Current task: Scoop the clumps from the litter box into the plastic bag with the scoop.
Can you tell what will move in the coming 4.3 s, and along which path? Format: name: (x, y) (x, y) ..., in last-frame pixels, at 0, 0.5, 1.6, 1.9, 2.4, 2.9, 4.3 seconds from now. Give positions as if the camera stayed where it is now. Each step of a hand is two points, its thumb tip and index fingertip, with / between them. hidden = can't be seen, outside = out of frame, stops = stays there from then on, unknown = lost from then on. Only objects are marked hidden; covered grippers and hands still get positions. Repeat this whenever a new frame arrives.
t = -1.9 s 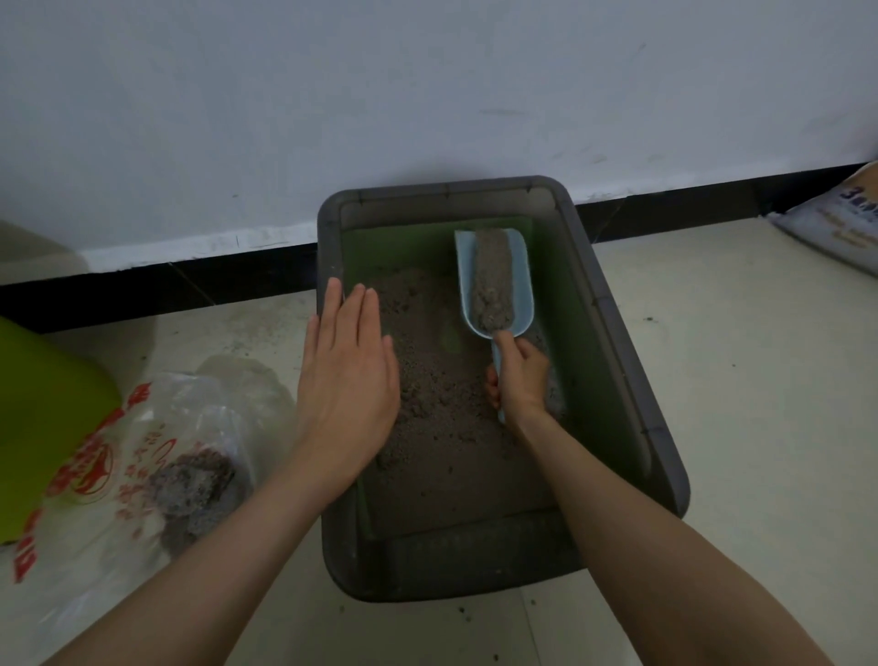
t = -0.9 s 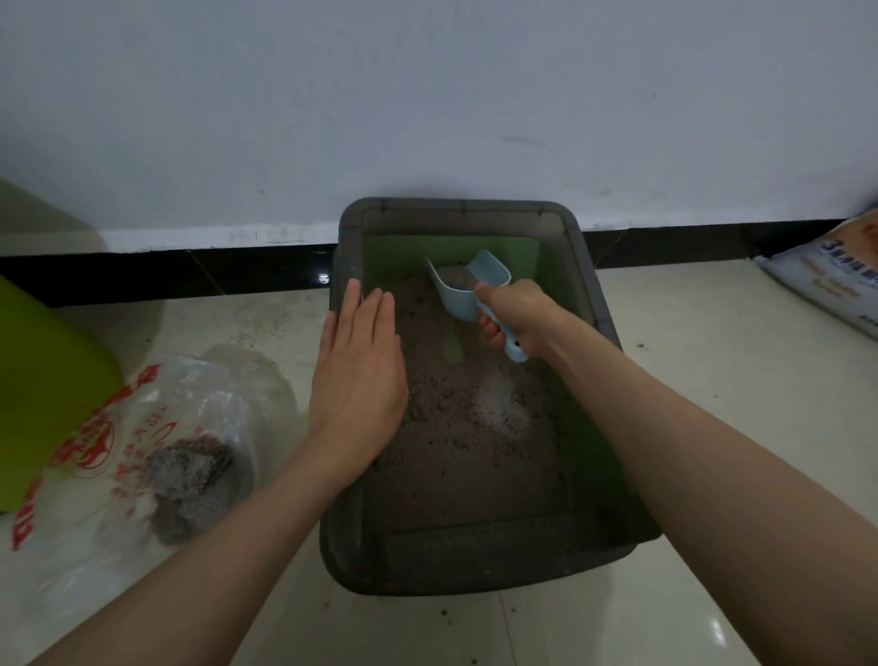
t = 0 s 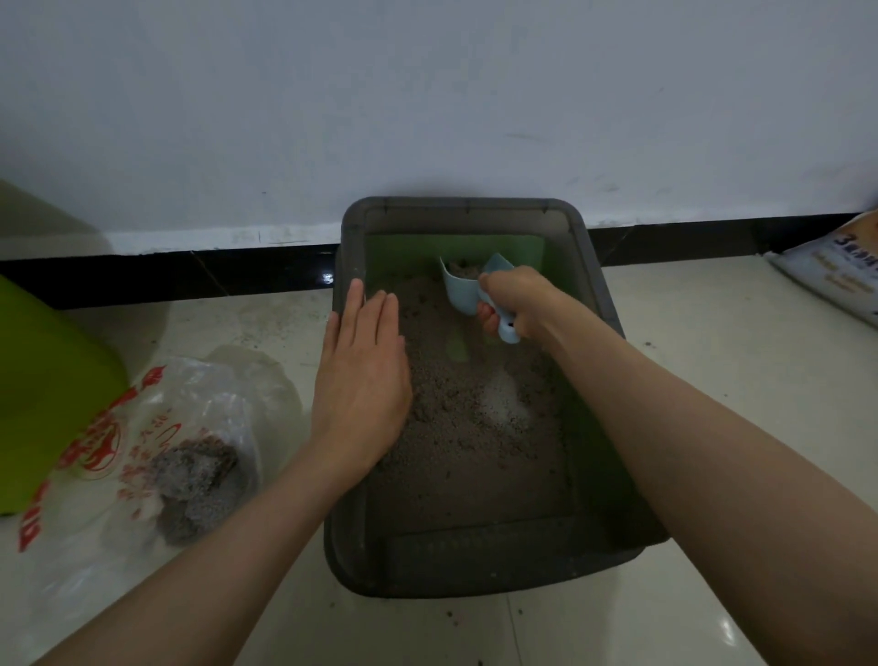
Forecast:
light blue litter scoop: (473, 293) (474, 298) (284, 356) (142, 486) (96, 572) (289, 364) (415, 365)
clear plastic bag with red print: (159, 467) (159, 467) (159, 467) (159, 467) (144, 504) (167, 511) (152, 485)
left hand: (396, 336)/(384, 292) (395, 332)/(383, 287) (173, 442)/(154, 382) (85, 542)/(17, 489) (30, 549)/(24, 503) (113, 456)/(117, 408) (372, 363)/(339, 310)
right hand: (482, 285)/(479, 298) (478, 294)/(473, 308) (316, 380)/(338, 436) (173, 501)/(190, 554) (154, 530)/(151, 575) (331, 374)/(357, 412) (423, 381)/(413, 395)

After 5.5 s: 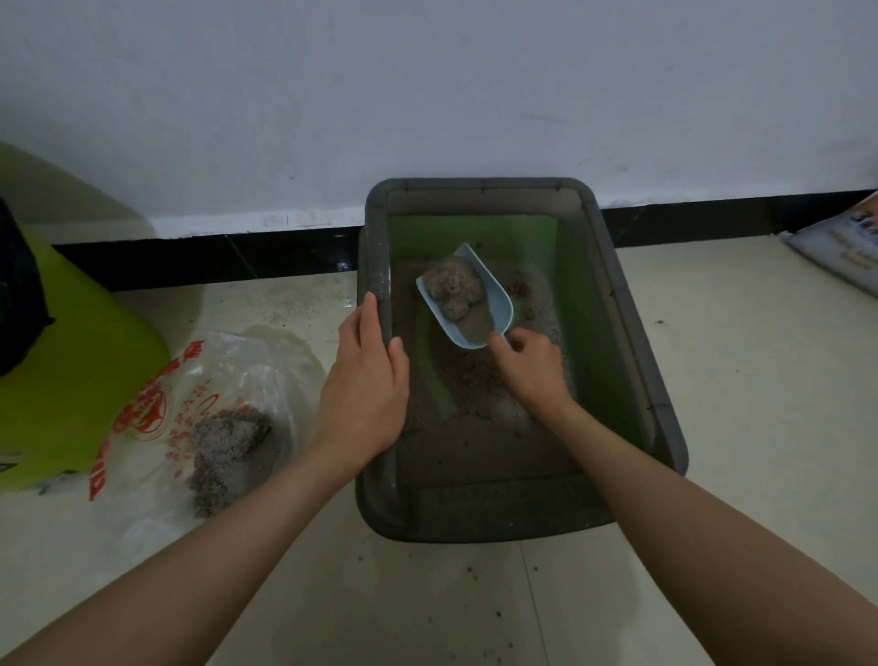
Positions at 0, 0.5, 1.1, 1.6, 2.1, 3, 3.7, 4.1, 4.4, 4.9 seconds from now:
light blue litter scoop: (472, 309) (439, 307) (436, 301) (432, 304) (435, 313) (456, 334) (435, 307) (428, 281) (439, 279) (483, 278)
gray litter clump: (453, 286) (412, 311) (406, 318) (404, 325) (407, 331) (405, 296) (405, 282) (401, 248) (410, 240) (443, 230)
left hand: (400, 330)/(370, 280) (401, 329)/(369, 280) (400, 331)/(370, 282) (399, 331)/(369, 282) (400, 331)/(368, 283) (400, 331)/(368, 282) (401, 331)/(369, 281) (401, 330)/(369, 278) (400, 331)/(368, 280) (389, 333)/(366, 297)
right hand: (491, 336)/(498, 361) (462, 303)/(468, 320) (451, 292)/(475, 301) (445, 287)/(475, 289) (450, 302)/(481, 310) (476, 339)/(492, 343) (447, 312)/(458, 331) (441, 303)/(442, 330) (453, 311)/(451, 329) (499, 305)/(494, 333)

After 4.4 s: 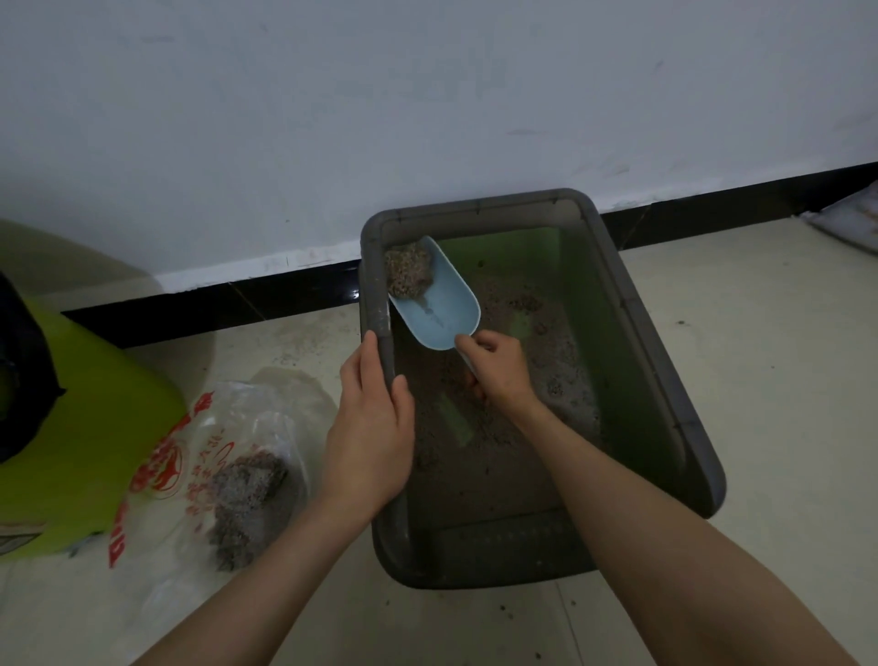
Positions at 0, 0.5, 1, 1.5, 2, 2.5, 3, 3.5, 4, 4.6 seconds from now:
light blue litter scoop: (440, 306) (480, 309) (215, 554) (207, 589) (283, 417) (552, 474) (526, 466) (523, 369) (537, 347) (491, 329)
clear plastic bag with red print: (221, 489) (221, 489) (221, 489) (219, 513) (223, 518) (211, 500) stops
gray litter clump: (407, 271) (432, 265) (150, 533) (140, 602) hidden hidden hidden hidden hidden hidden
gray litter clump: hidden hidden hidden hidden hidden hidden hidden (518, 327) (521, 310) (465, 302)
left hand: (401, 369)/(365, 319) (389, 374)/(365, 336) (141, 573)/(87, 547) (97, 601)/(114, 577) (169, 522)/(170, 499) (430, 400)/(398, 343) (419, 394)/(389, 334) (416, 390)/(388, 330) (415, 393)/(394, 333) (412, 392)/(387, 327)
right hand: (459, 337)/(458, 355) (499, 334)/(498, 365) (253, 571)/(265, 629) (227, 581)/(258, 580) (330, 426)/(366, 470) (563, 473)/(562, 498) (544, 466)/(532, 469) (525, 399)/(512, 397) (548, 369)/(540, 379) (505, 351)/(506, 366)

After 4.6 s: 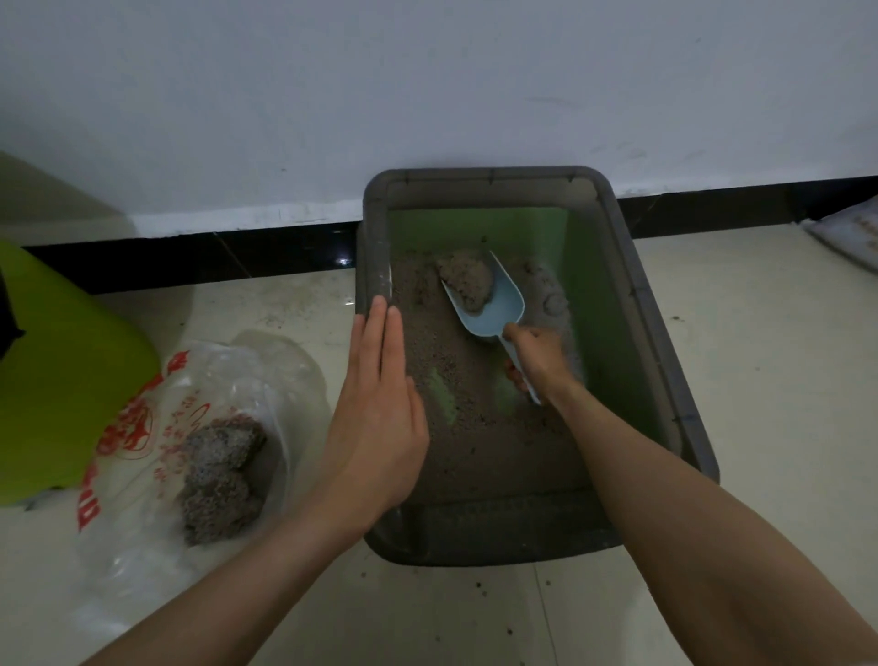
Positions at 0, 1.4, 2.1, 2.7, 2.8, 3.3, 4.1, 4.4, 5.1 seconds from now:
light blue litter scoop: (491, 308) (483, 242) (480, 233) (487, 272) (494, 277) (461, 277) (155, 556) (188, 494) (564, 445)
clear plastic bag with red print: (195, 455) (195, 455) (195, 455) (195, 455) (195, 455) (195, 455) (191, 475) (189, 489) (194, 454)
gray litter clump: (466, 277) (474, 220) (472, 235) (472, 248) (475, 249) (423, 218) (172, 493) (187, 490) hidden
left hand: (410, 365)/(389, 294) (400, 370)/(377, 298) (403, 375)/(382, 302) (404, 373)/(381, 302) (406, 373)/(385, 301) (352, 376)/(353, 328) (73, 539)/(84, 533) (83, 537)/(97, 528) (414, 349)/(391, 300)
right hand: (503, 331)/(503, 347) (504, 235)/(489, 244) (502, 213)/(490, 219) (499, 284)/(490, 312) (506, 295)/(496, 322) (489, 298)/(481, 347) (159, 563)/(203, 543) (216, 488)/(261, 498) (590, 435)/(618, 475)

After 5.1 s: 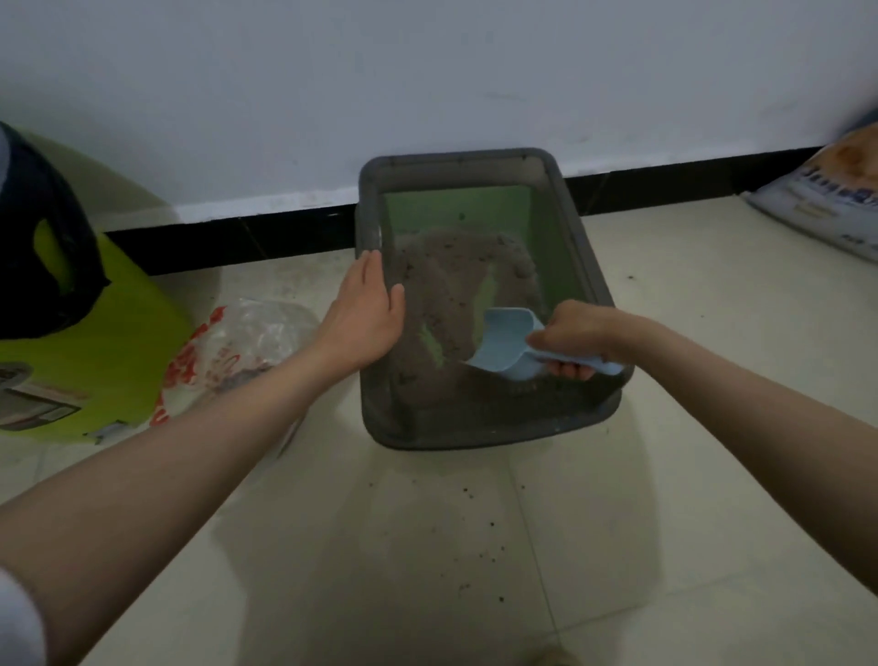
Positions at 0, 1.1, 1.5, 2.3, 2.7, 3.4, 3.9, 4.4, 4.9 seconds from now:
light blue litter scoop: (514, 347) (408, 294) (412, 279) (419, 256) (426, 261) (448, 270) (441, 277) (451, 256) (323, 258)
left hand: (398, 282)/(379, 250) (390, 285)/(374, 236) (392, 286)/(378, 236) (391, 283)/(377, 234) (393, 285)/(381, 237) (392, 285)/(378, 237) (389, 282)/(373, 234) (389, 281)/(372, 234) (194, 344)/(198, 313)
right hand: (535, 341)/(553, 363) (411, 301)/(401, 308) (424, 286)/(413, 305) (433, 285)/(433, 300) (452, 277)/(462, 295) (471, 257)/(491, 279) (467, 267)/(482, 289) (480, 280)/(475, 303) (364, 271)/(371, 312)

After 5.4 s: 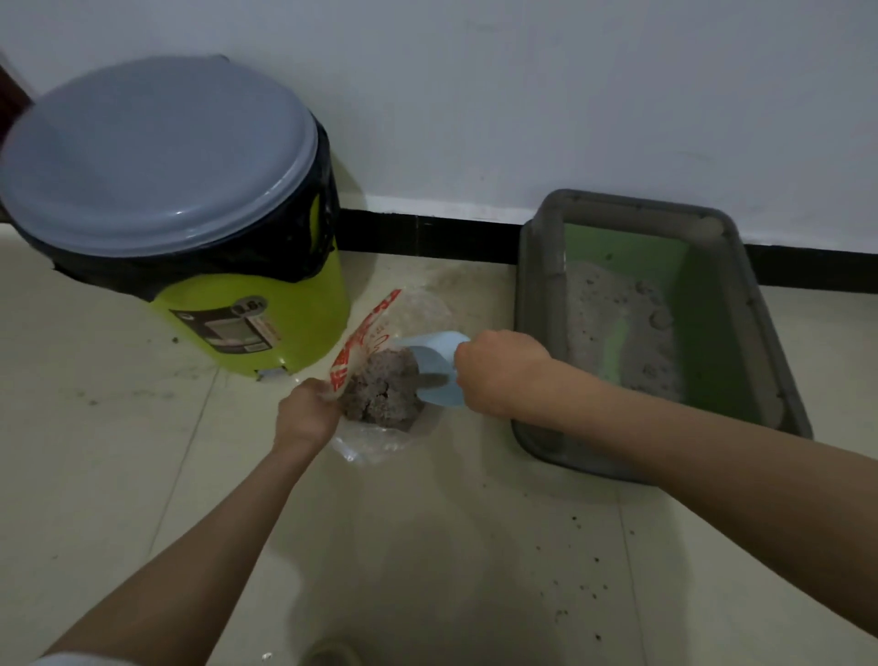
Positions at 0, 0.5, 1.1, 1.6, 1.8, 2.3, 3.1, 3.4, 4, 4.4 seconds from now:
light blue litter scoop: (438, 368) (505, 295) (639, 349) (563, 313) (558, 306) (570, 293) (619, 291) (637, 271) (641, 288) (649, 274)
clear plastic bag with red print: (387, 378) (396, 377) (403, 353) stops
left hand: (330, 399)/(323, 388) (368, 365)/(344, 338) (589, 308)/(566, 261) (577, 303)/(566, 250) stops
right hand: (455, 373)/(465, 363) (543, 311)/(545, 343) (650, 365)/(644, 387) (568, 328)/(555, 335) (560, 322)/(551, 329) (577, 317)/(571, 331) (647, 314)/(639, 336) (651, 292)/(645, 310) (656, 325)/(651, 337) (679, 298)/(681, 313)

